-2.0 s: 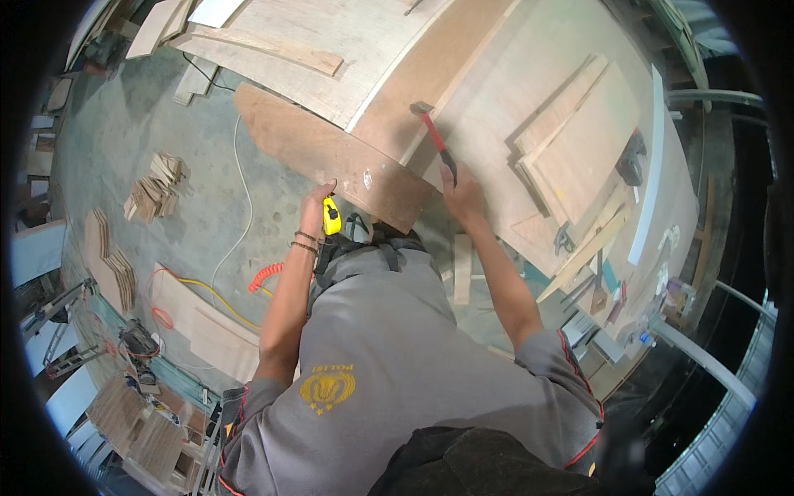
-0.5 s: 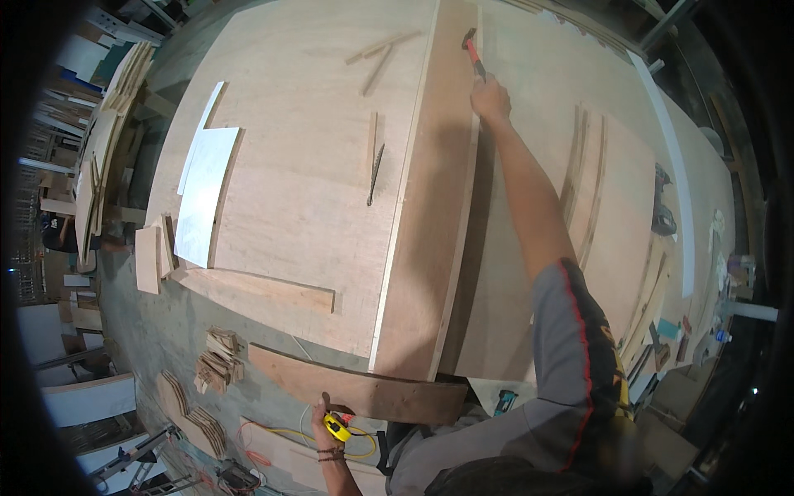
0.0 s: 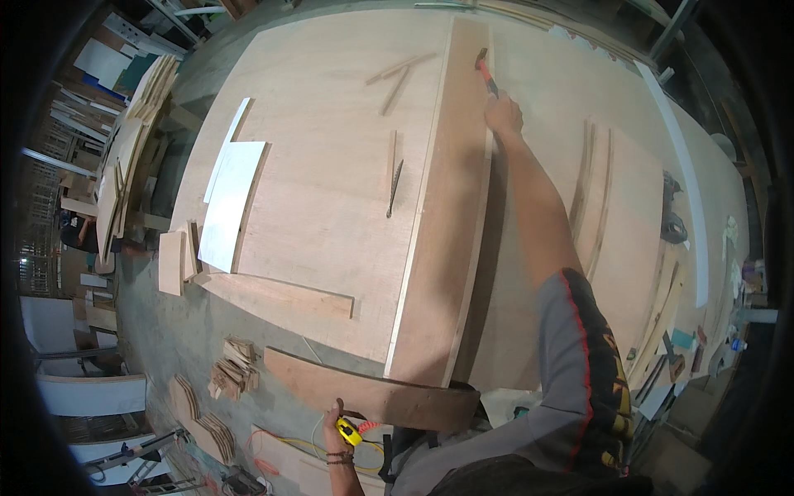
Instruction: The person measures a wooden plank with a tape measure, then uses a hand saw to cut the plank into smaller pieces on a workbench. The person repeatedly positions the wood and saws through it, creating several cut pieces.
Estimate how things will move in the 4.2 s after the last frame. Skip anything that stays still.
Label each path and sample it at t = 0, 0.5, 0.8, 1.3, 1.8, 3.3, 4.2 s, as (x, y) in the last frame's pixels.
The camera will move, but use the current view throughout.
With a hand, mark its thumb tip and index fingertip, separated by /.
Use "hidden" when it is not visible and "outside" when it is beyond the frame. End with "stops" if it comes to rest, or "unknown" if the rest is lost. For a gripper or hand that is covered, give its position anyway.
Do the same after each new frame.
red-handled hammer: (486, 74) (514, 174) (502, 189) stops
yellow tape measure: (349, 432) (339, 449) (352, 456) (360, 426) (355, 404) (363, 331) (326, 222)
long T-shaped wooden saw fence: (449, 198) (447, 251) (420, 279) (454, 308) (438, 281) (417, 245) (439, 275)
left hand: (331, 405)/(338, 404) (343, 426)/(348, 418) (364, 448)/(374, 433) (376, 420)/(380, 389) (377, 391)/(370, 384) (383, 339)/(401, 300) (356, 206)/(345, 214)
right hand: (490, 96)/(498, 93) (503, 210)/(517, 188) (412, 444)/(419, 410) (441, 442)/(462, 427) (445, 427)/(441, 415) (380, 322)/(387, 319) (430, 358)/(446, 347)

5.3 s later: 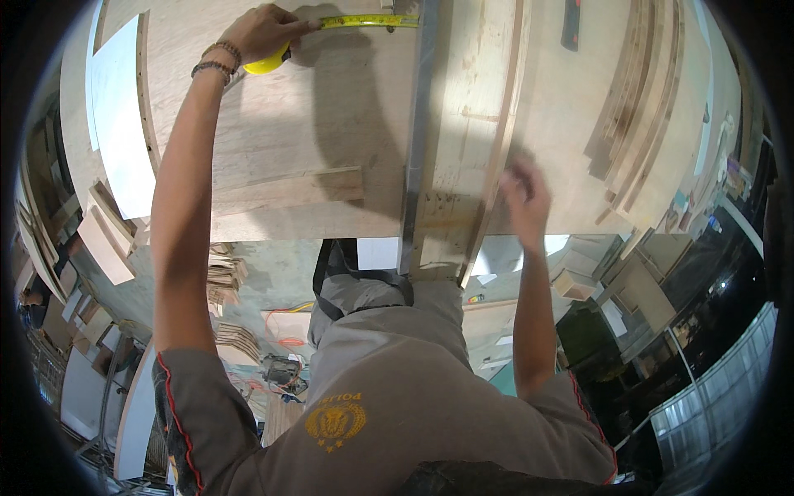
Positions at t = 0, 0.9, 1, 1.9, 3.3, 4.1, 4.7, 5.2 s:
red-handled hammer: (572, 19) (572, 19) (572, 19) (572, 19) (468, 240) outside hidden hidden
yellow tape measure: (266, 61) (263, 63) (265, 61) (261, 55) (319, 280) (391, 226) (385, 240) (345, 225)
long T-shaped wooden saw fence: (464, 112) (464, 110) (464, 109) (461, 109) (461, 109) (462, 21) (465, 2) (475, 32)
left hand: (307, 29)/(287, 37) (314, 30)/(289, 43) (315, 29)/(291, 43) (301, 25)/(302, 32) (351, 265)/(342, 247) (410, 227)/(399, 216) (408, 232)/(392, 224) (367, 209)/(347, 206)
right hand: (502, 178)/(516, 160) (532, 208)/(528, 233) (534, 209)/(530, 233) (558, 69)/(576, 66) (461, 263)/(470, 244) (507, 48)/(518, 23) unknown

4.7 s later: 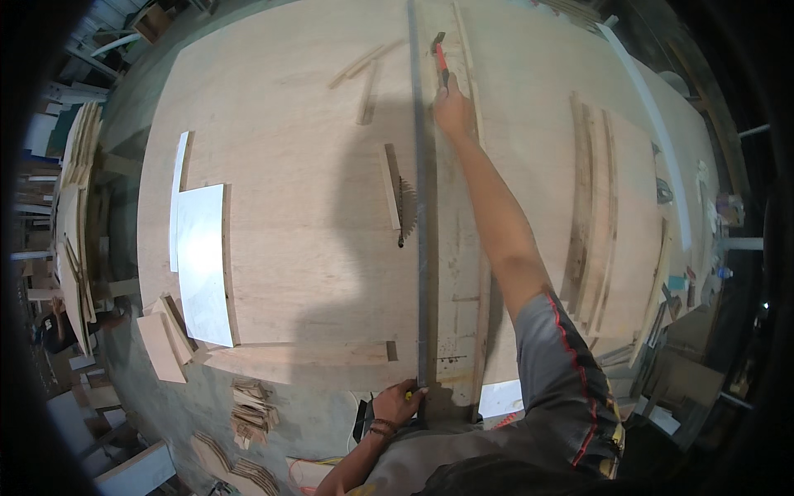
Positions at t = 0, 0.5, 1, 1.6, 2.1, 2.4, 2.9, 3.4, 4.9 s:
red-handled hammer: (442, 64) (461, 67) (520, 167) stops
yellow tape measure: (408, 396) (376, 386) (357, 395) (362, 469) (376, 475) (384, 479) (328, 431) (312, 458) (399, 440)
long T-shaped wooden saw fence: (449, 211) (458, 234) stops
bunch of thin wood sticks: (366, 74) (366, 74) (366, 74) (369, 76) (362, 78) (327, 130) (379, 420) (352, 364) hidden
left hand: (425, 389)/(414, 385) (393, 372)/(378, 371) (361, 371)/(346, 376) (354, 452)/(343, 461) (398, 480)/(393, 490) (383, 469)/(382, 477) (326, 409)/(321, 408) (311, 440)/(307, 438) (387, 414)/(396, 409)
right hand: (442, 89)/(455, 70) (460, 110)/(470, 89) (460, 163)/(471, 146) (368, 95)/(389, 91) (374, 67)/(356, 52) (338, 134)/(328, 109) (380, 423)/(378, 409) (353, 353)/(354, 357) (614, 347)/(626, 346)

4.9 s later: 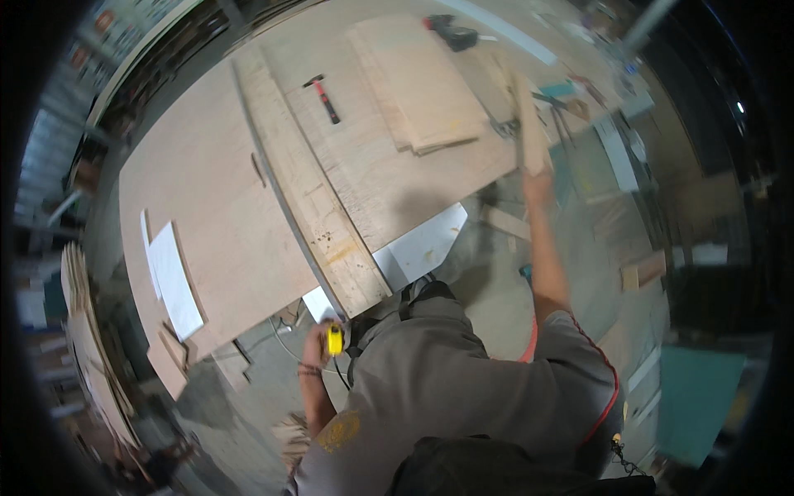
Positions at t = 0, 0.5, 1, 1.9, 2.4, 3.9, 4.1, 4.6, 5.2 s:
yellow tape measure: (335, 339) (397, 200) (398, 167) stops
white-faced plywood panel: (175, 281) (175, 281) (175, 281) (183, 277) (190, 271) (256, 260) stops
left hand: (324, 323)/(336, 321) (401, 199)/(386, 193) (307, 236)/(294, 232) (223, 308)/(204, 319) (222, 322)/(205, 323) (221, 286)/(216, 283) (216, 302)/(212, 297) (223, 332)/(220, 331) (212, 326)/(211, 326)
right hand: (522, 170)/(543, 165) (495, 150)/(503, 140) (437, 221)/(436, 210) (185, 232)/(180, 212) (192, 209)/(200, 194) (299, 271)/(293, 252) (302, 269)/(297, 251) (363, 306)/(356, 292) (450, 339)/(455, 333)

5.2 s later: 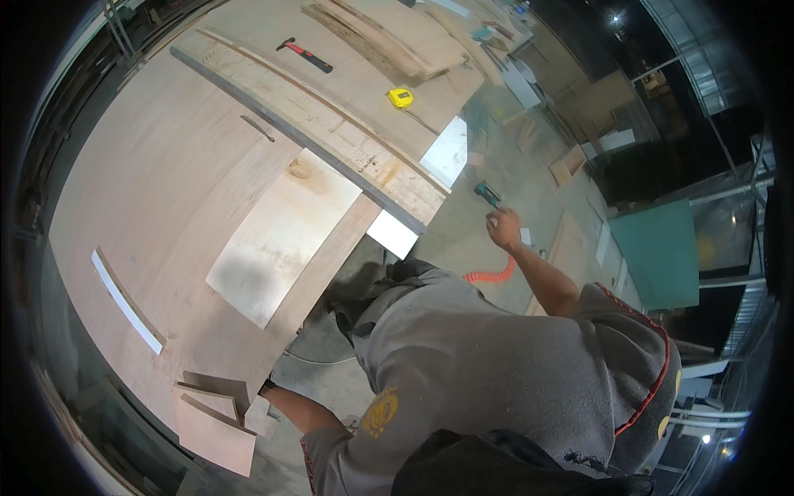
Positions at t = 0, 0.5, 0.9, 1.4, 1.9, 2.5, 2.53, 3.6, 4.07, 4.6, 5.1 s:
white-faced plywood panel: (283, 236) (283, 236) (283, 236) (283, 236) (283, 236) (279, 234) (279, 234) (268, 225) (254, 210) (243, 204) (234, 196)
long thin metal blade tool: hidden hidden hidden hidden hidden (407, 139) (397, 150) (347, 174) (325, 157) (308, 146) (297, 140)
left hand: (227, 376)/(224, 378) (288, 365)/(282, 365) (397, 359)/(394, 363) (372, 353)/(360, 362) (363, 334)/(353, 340) (313, 258)/(280, 238) (312, 258)/(280, 237) (299, 241)/(270, 220) (283, 227)/(255, 207) (272, 219)/(244, 199) (262, 211)/(235, 191)
right hand: (490, 223)/(489, 218) (481, 102)/(478, 97) (455, 65)/(450, 60) (449, 58)/(440, 52) (467, 36)/(470, 35) (462, 147)/(447, 155) (451, 162)/(438, 174) (381, 184)/(378, 184) (356, 166)/(353, 168) (337, 152)/(337, 158) (320, 143)/(322, 148)

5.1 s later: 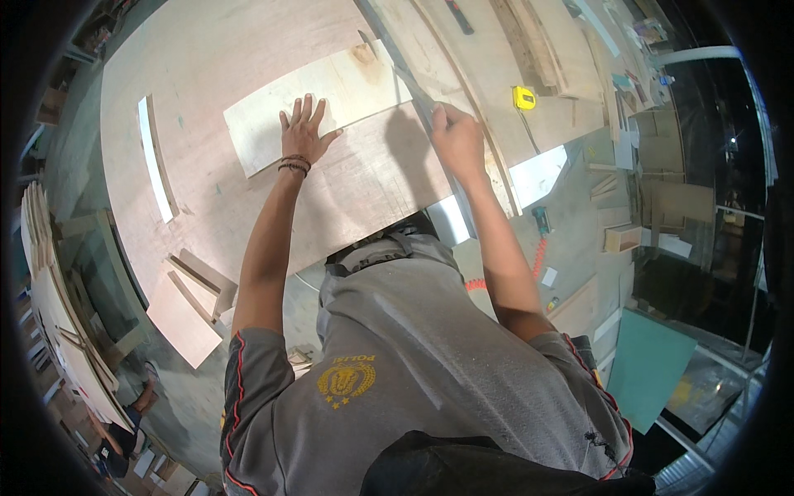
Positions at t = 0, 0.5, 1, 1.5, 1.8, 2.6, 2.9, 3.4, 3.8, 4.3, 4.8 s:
white-faced plywood panel: (319, 104) (313, 91) (308, 78) (302, 71) (277, 72) (275, 95) (290, 156) (318, 170) (346, 154) (347, 148) (337, 127)
long thin metal blade tool: (416, 91) (408, 75) (398, 54) (388, 42) (378, 18) outside (243, 48) (340, 149) (448, 172) (450, 167) (440, 142)
short plywood offcut strip: hidden hidden hidden hidden (356, 13) outside (237, 49) (221, 133) stops
right hand: (438, 107)/(434, 111) (428, 90)/(425, 97) (416, 69)/(413, 78) (407, 53)/(405, 62) (395, 27)/(396, 37) outside (251, 62)/(259, 71) (373, 180)/(369, 168) (471, 212)/(470, 203) (473, 197)/(471, 192) (463, 169)/(462, 163)

